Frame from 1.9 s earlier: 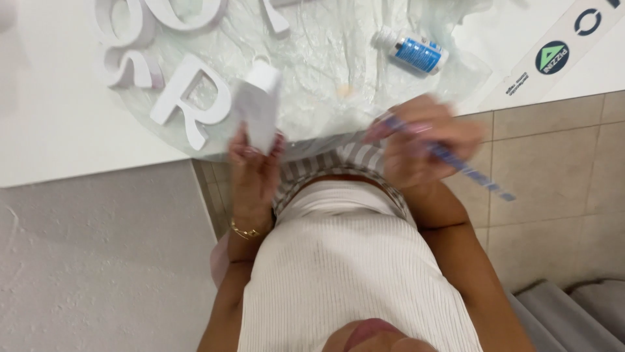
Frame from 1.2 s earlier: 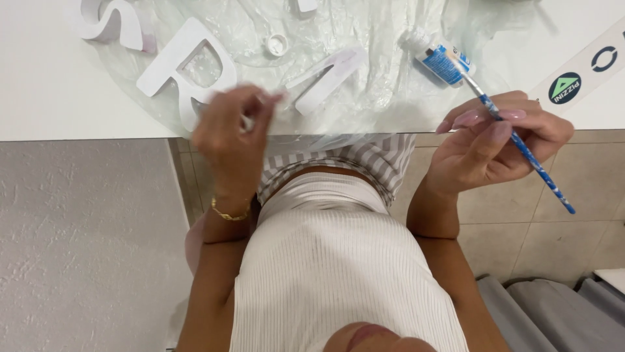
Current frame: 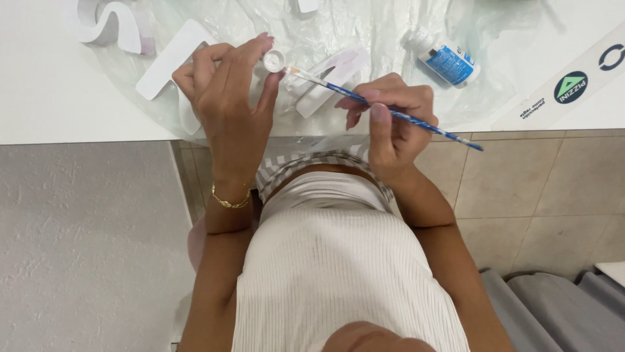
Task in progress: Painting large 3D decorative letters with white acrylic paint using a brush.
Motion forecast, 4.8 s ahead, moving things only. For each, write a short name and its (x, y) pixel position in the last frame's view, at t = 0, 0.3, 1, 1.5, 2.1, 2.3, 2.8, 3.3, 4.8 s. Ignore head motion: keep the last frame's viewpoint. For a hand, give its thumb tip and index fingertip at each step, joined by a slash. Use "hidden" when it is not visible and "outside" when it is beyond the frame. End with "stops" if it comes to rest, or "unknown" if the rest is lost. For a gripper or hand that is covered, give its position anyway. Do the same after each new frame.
blue-handled paintbrush: (383, 109) (486, 105) (486, 120) (462, 174) (424, 185) (434, 182) (440, 178) (466, 164) (470, 154)
narrow white 3D letter: (330, 79) (330, 79) (331, 85) (333, 96) (329, 104) (329, 103) (330, 101) (330, 102) (325, 105)
left hand: (277, 63)/(268, 45) (283, 69)/(262, 43) (308, 115)/(296, 105) (298, 128)/(286, 113) (295, 132)/(283, 114) (294, 131)/(282, 113) (293, 130)/(284, 115) stops
right hand: (381, 102)/(368, 94) (484, 101)/(471, 89) (465, 108)/(463, 104) (437, 147)/(426, 137) (401, 164)/(388, 161) (409, 159)/(394, 159) (415, 148)/(403, 142) (414, 135)/(396, 137) (454, 138)/(441, 134)

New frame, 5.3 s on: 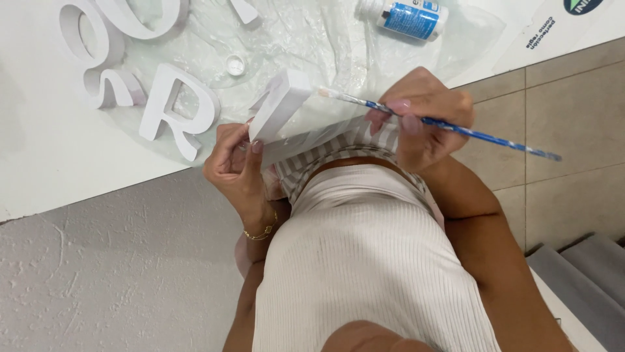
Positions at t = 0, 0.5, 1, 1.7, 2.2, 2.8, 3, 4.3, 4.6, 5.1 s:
blue-handled paintbrush: (439, 124) (423, 154) (393, 164) (368, 176) (379, 164) (422, 152) (468, 139) (300, 116) (307, 115) (411, 71)
narrow white 3D letter: (280, 105) (280, 103) (282, 97) (281, 95) (282, 96) (289, 95) (291, 85) (291, 75) stops
small white paint bottle cap: (235, 66) (235, 66) (235, 66) (235, 66) (235, 66) (235, 66) (235, 66) (250, 83) (252, 85) (249, 80)
left hand: (258, 135)/(252, 124) (263, 138)/(254, 124) (265, 135)/(253, 123) (264, 134)/(252, 122) (266, 133)/(252, 122) (269, 130)/(254, 116) (282, 122)/(266, 118) (246, 82)/(222, 76) (248, 83)/(224, 77) (246, 87)/(228, 77)
right hand: (400, 112)/(381, 111) (369, 142)/(365, 138) (347, 158)/(341, 152) (333, 169)/(326, 161) (349, 170)/(340, 157) (385, 130)/(380, 122) (449, 123)/(446, 111) (282, 104)/(271, 103) (286, 103)/(276, 102) (412, 67)/(395, 65)

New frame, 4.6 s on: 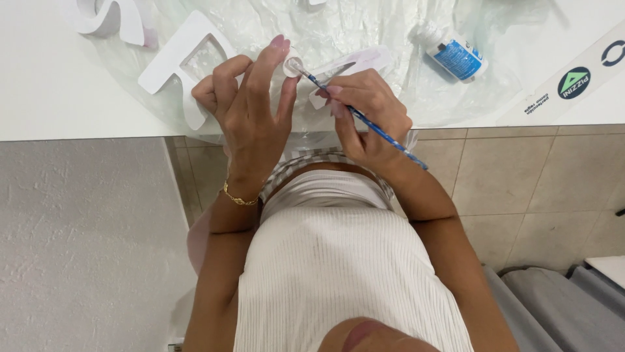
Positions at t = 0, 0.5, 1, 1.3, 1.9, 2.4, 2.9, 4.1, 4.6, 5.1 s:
blue-handled paintbrush: (358, 115) (469, 105) (478, 102) (465, 115) (483, 105) (495, 94) (500, 95) (342, 87) (366, 72) (492, 93)
narrow white 3D letter: (349, 68) (349, 68) (344, 81) (344, 79) (346, 78) (347, 75) (349, 74) hidden (319, 84) (319, 84)
small white paint bottle cap: (293, 66) (287, 60) (282, 54) (282, 54) (282, 54) (282, 54) (282, 54) (287, 56) (287, 57) (280, 47)
left hand: (290, 64)/(279, 50) (289, 67)/(278, 50) (322, 110)/(305, 98) (316, 107)/(308, 99) (314, 110)/(308, 100) (313, 103)/(308, 98) (316, 103)/(309, 96) (286, 52)/(277, 43) (286, 53)/(280, 43) (292, 87)/(278, 67)
right hand: (339, 98)/(332, 93) (472, 102)/(454, 95) (443, 93)/(439, 93) (428, 102)/(416, 96) (440, 90)/(427, 85) (441, 76)/(428, 72) (440, 80)/(428, 76) (306, 67)/(309, 67) (325, 62)/(321, 63) (434, 74)/(436, 74)

